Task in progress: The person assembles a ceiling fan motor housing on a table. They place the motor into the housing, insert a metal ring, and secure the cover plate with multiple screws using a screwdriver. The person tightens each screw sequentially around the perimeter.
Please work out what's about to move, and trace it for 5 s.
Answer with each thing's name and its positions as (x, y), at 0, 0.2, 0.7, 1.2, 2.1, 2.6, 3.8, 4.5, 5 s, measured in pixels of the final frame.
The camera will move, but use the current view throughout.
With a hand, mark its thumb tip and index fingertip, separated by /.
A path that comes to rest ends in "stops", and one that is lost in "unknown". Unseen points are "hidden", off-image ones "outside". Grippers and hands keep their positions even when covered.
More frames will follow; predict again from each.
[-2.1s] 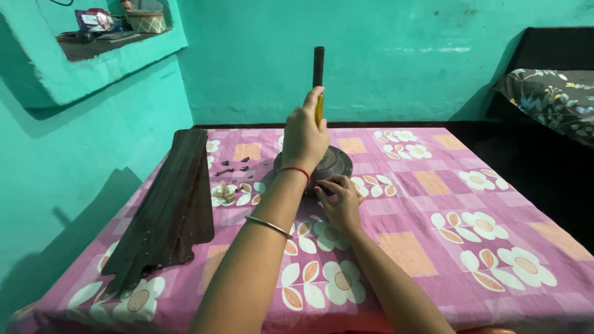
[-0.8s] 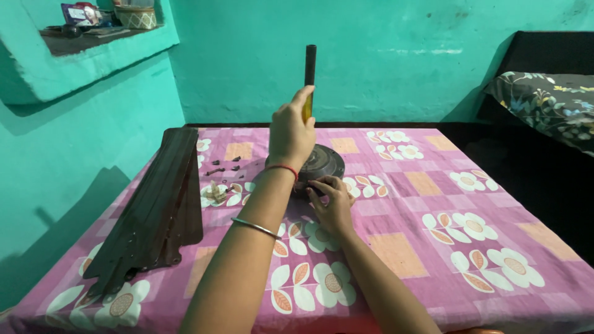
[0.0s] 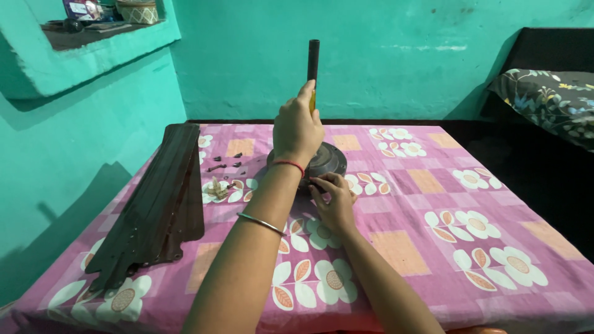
left hand: (317, 108)/(312, 77) (318, 112)/(312, 83) (317, 111)/(314, 77) (322, 114)/(318, 79) (323, 110)/(319, 80) (321, 110)/(318, 76) (322, 117)/(321, 86) stops
right hand: (311, 190)/(312, 180) (311, 190)/(313, 180) (311, 190)/(312, 180) (334, 180)/(353, 169) (326, 180)/(335, 179) stops

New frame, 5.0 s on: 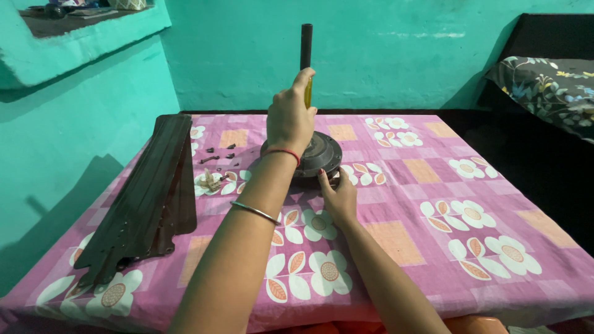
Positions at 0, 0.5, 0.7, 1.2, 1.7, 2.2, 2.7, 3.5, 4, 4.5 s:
yellow-handled screwdriver: (308, 99) (307, 98) (307, 97) (316, 94) (294, 114) (261, 173) (274, 197) (262, 179) stops
left hand: (316, 109)/(312, 70) (311, 108)/(310, 68) (316, 109)/(310, 68) (315, 107)/(318, 70) (296, 106)/(287, 71) (254, 163)/(234, 156) (268, 179)/(258, 176) (290, 170)/(289, 177) (283, 168)/(266, 167) (278, 166)/(269, 162)
right hand: (320, 171)/(331, 170) (321, 171)/(334, 166) (316, 173)/(329, 158) (304, 176)/(308, 170) (303, 176)/(306, 169) (338, 168)/(341, 160) (332, 164)/(332, 178) (332, 166)/(334, 174) (330, 169)/(329, 176) (325, 170)/(321, 175)

